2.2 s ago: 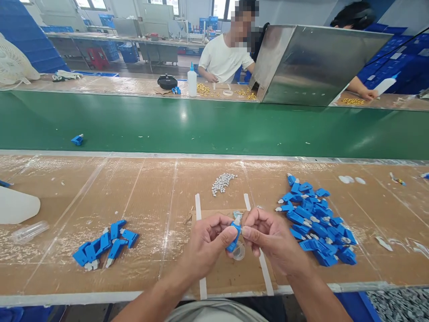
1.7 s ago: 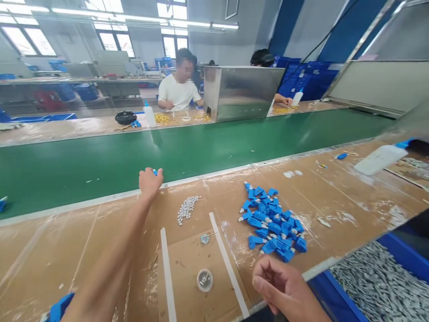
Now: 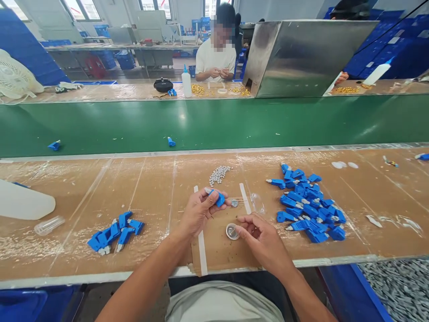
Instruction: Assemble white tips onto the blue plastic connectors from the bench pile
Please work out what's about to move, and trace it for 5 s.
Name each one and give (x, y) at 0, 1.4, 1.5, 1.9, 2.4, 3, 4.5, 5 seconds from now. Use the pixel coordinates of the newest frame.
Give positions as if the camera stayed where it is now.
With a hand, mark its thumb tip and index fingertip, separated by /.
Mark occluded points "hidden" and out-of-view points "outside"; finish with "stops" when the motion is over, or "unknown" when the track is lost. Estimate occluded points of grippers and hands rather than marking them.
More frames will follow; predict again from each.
blue plastic connector: (217, 198) (222, 222) (226, 225) (231, 232) (231, 232) (213, 222) hidden (199, 224)
left hand: (221, 194)/(224, 197) (222, 215)/(230, 217) (226, 219)/(236, 221) (231, 225)/(239, 231) (231, 225)/(239, 232) (214, 218)/(221, 218) unknown
right hand: (238, 225)/(237, 223) (251, 217)/(255, 215) (254, 215)/(258, 210) (247, 215)/(251, 212) (247, 218)/(248, 217) (247, 221)/(247, 220) unknown

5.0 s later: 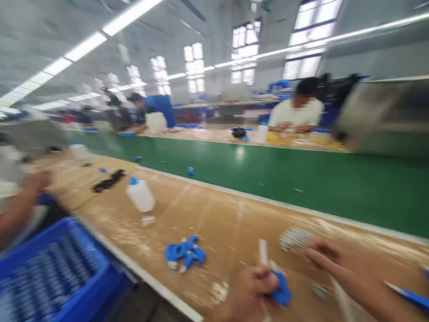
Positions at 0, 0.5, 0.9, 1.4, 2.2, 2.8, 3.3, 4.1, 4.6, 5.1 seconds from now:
blue plastic connector: (280, 287) (293, 297) (299, 309) outside outside outside outside outside (263, 230) (241, 172)
small white tip: hidden (351, 294) (346, 304) (346, 319) hidden hidden hidden hidden hidden hidden
left hand: (278, 285)/(283, 286) (319, 284)/(329, 284) (334, 299)/(342, 298) (328, 296)/outside (330, 309)/outside (340, 321)/outside outside outside unknown
right hand: (304, 256)/(310, 263) (359, 297)/(348, 298) (354, 308)/(344, 311) outside outside outside outside outside outside outside

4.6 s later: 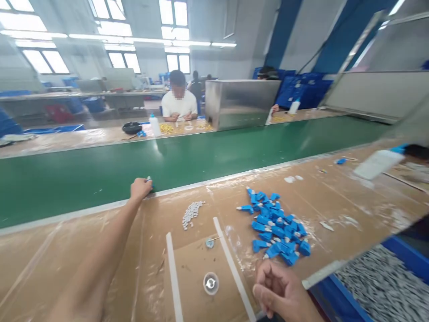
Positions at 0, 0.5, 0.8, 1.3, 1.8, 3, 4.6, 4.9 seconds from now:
blue plastic connector: (141, 265) (49, 214) stops
blue plastic connector: (246, 208) (252, 206) (232, 201) (186, 279) (181, 284) (204, 310) (181, 290) (178, 289)
right hand: (260, 287)/(267, 291) (281, 279)/(288, 295) (264, 281)/(266, 290) (213, 280)/(211, 273) (218, 284)/(216, 289) (226, 290)/(219, 294) (204, 206)/(206, 205) (209, 204)/(208, 204)

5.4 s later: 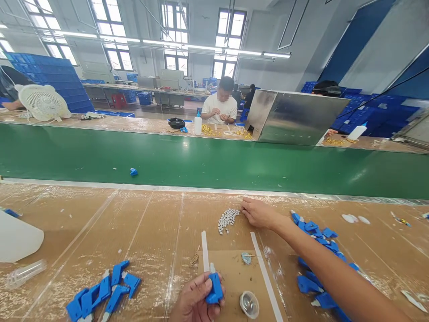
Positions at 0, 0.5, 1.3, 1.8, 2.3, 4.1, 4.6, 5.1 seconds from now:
blue plastic connector: (214, 287) (240, 276) (256, 305) (263, 306) (267, 305) (180, 168) stops
blue plastic connector: hidden hidden hidden hidden hidden (300, 216) (241, 265) (231, 277)
small white tip: hidden (271, 262) (279, 316) (273, 315) outside hidden hidden hidden
left hand: (212, 280)/(219, 278) (249, 275)/(258, 274) (268, 303)/outside (263, 303)/outside (269, 303)/outside (315, 212)/(308, 215) (247, 260)/(243, 262) (236, 270)/(238, 265)
right hand: (238, 210)/(238, 208) (271, 261)/(270, 269) (293, 320)/outside (290, 319)/outside outside/(283, 313) unknown

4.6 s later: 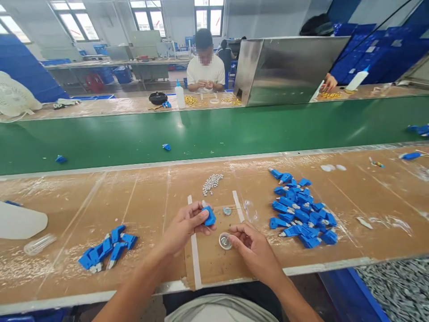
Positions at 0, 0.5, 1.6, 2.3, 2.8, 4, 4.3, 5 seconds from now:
blue plastic connector: (208, 216) (211, 223) (236, 246) (232, 248) (213, 242) (226, 239) (226, 245) (223, 241)
small white tip: hidden hidden hidden hidden hidden (214, 219) (216, 227) (213, 230)
left hand: (211, 211)/(212, 214) (204, 220)/(210, 217) (217, 238)/(224, 251) (218, 237)/(224, 246) (199, 230)/(205, 231) (204, 224)/(210, 222) (208, 228)/(212, 230) (211, 231)/(212, 231)
right hand: (231, 236)/(228, 233) (228, 243)/(223, 245) (241, 238)/(235, 234) (241, 238)/(236, 237) (228, 203)/(227, 204) (215, 217)/(217, 225) (218, 225)/(218, 235) (213, 229)/(214, 236)

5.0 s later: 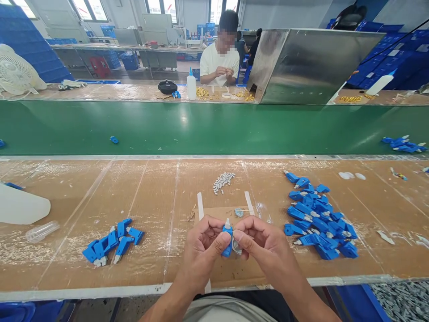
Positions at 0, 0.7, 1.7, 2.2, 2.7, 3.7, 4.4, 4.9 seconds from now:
blue plastic connector: (227, 240) (224, 237) (179, 141) (159, 145) stops
blue plastic connector: (291, 177) (291, 177) (291, 177) (288, 170) (252, 178) (213, 226) (208, 230) (197, 232)
left hand: (232, 234)/(230, 234) (232, 224)/(233, 231) (203, 135)/(198, 136) (289, 173)/(294, 168) (263, 179)/(258, 184) (215, 231)/(213, 219) (209, 226)/(210, 223) (194, 229)/(198, 220)
right hand: (234, 233)/(233, 240) (249, 229)/(248, 236) (296, 238)/(287, 250) unknown

